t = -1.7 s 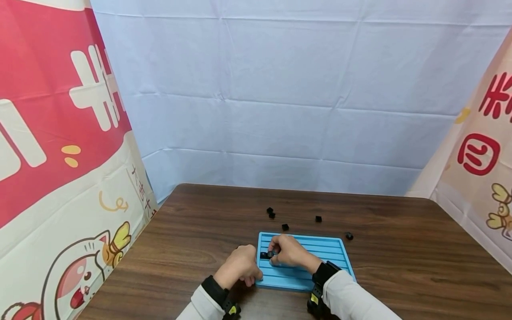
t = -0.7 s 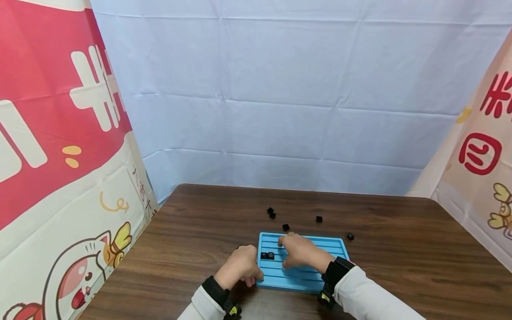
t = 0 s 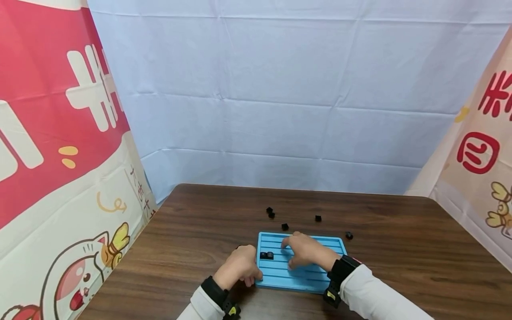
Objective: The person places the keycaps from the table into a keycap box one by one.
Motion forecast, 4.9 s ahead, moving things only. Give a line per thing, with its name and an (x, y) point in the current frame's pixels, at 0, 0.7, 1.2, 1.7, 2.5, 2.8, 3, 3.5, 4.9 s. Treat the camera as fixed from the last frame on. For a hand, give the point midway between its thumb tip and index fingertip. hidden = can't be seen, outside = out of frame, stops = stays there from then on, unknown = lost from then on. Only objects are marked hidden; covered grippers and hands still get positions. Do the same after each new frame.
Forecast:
right hand: (290, 258) (304, 253) (321, 247) (334, 242) (347, 239) stops

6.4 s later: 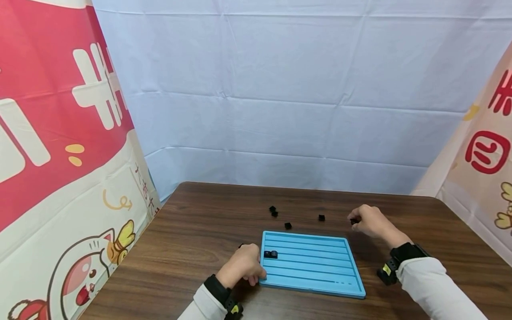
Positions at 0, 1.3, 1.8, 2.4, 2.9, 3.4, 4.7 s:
black keycap: (354, 221) (345, 231) (342, 231) (338, 232) (337, 232) (337, 230) (322, 242)
right hand: (356, 224) (346, 233) (344, 233) (341, 234) (342, 232) (343, 231) (327, 243)

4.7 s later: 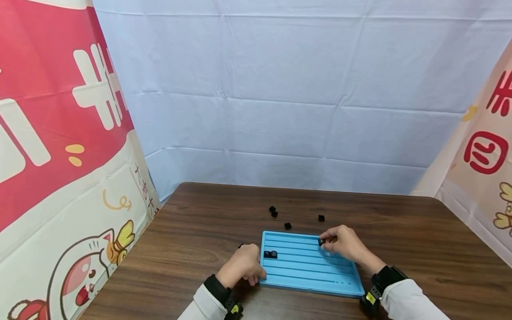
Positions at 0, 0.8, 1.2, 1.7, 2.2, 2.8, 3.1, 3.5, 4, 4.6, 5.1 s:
black keycap: (322, 242) (308, 248) (302, 249) (293, 251) (287, 254) (282, 255) stops
right hand: (326, 243) (314, 250) (307, 250) (298, 252) (292, 255) (286, 257) stops

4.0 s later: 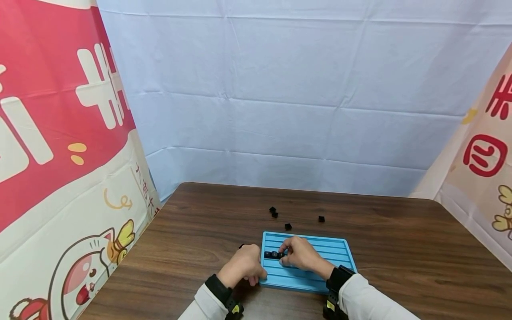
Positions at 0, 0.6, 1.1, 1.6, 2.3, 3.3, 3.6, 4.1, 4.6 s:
right hand: (285, 257) (286, 257) (288, 257) (294, 259) (306, 263) (315, 229) (317, 223) (320, 219) (321, 218)

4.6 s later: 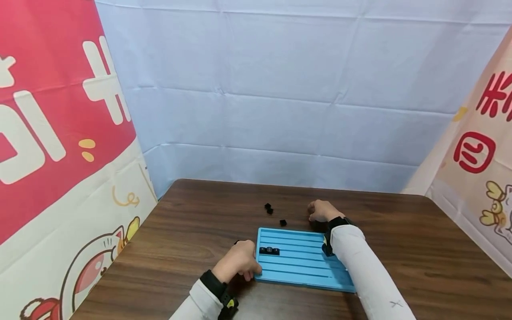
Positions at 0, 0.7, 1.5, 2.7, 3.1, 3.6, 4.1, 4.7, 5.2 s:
black keycap: hidden (308, 216) (307, 217) hidden hidden (312, 206) (309, 206) stops

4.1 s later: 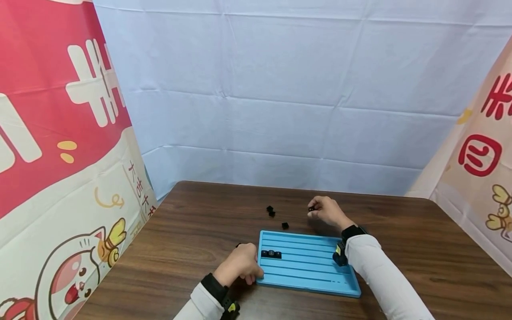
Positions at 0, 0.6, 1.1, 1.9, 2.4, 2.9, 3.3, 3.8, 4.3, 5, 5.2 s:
black keycap: (311, 209) (310, 207) (309, 207) (309, 208) (309, 209) (306, 211) (302, 217) (295, 226) (290, 236) (286, 251) (286, 251)
right hand: (315, 210) (315, 208) (314, 208) (315, 208) (316, 209) (313, 212) (309, 219) (302, 228) (297, 236) (292, 251) (292, 252)

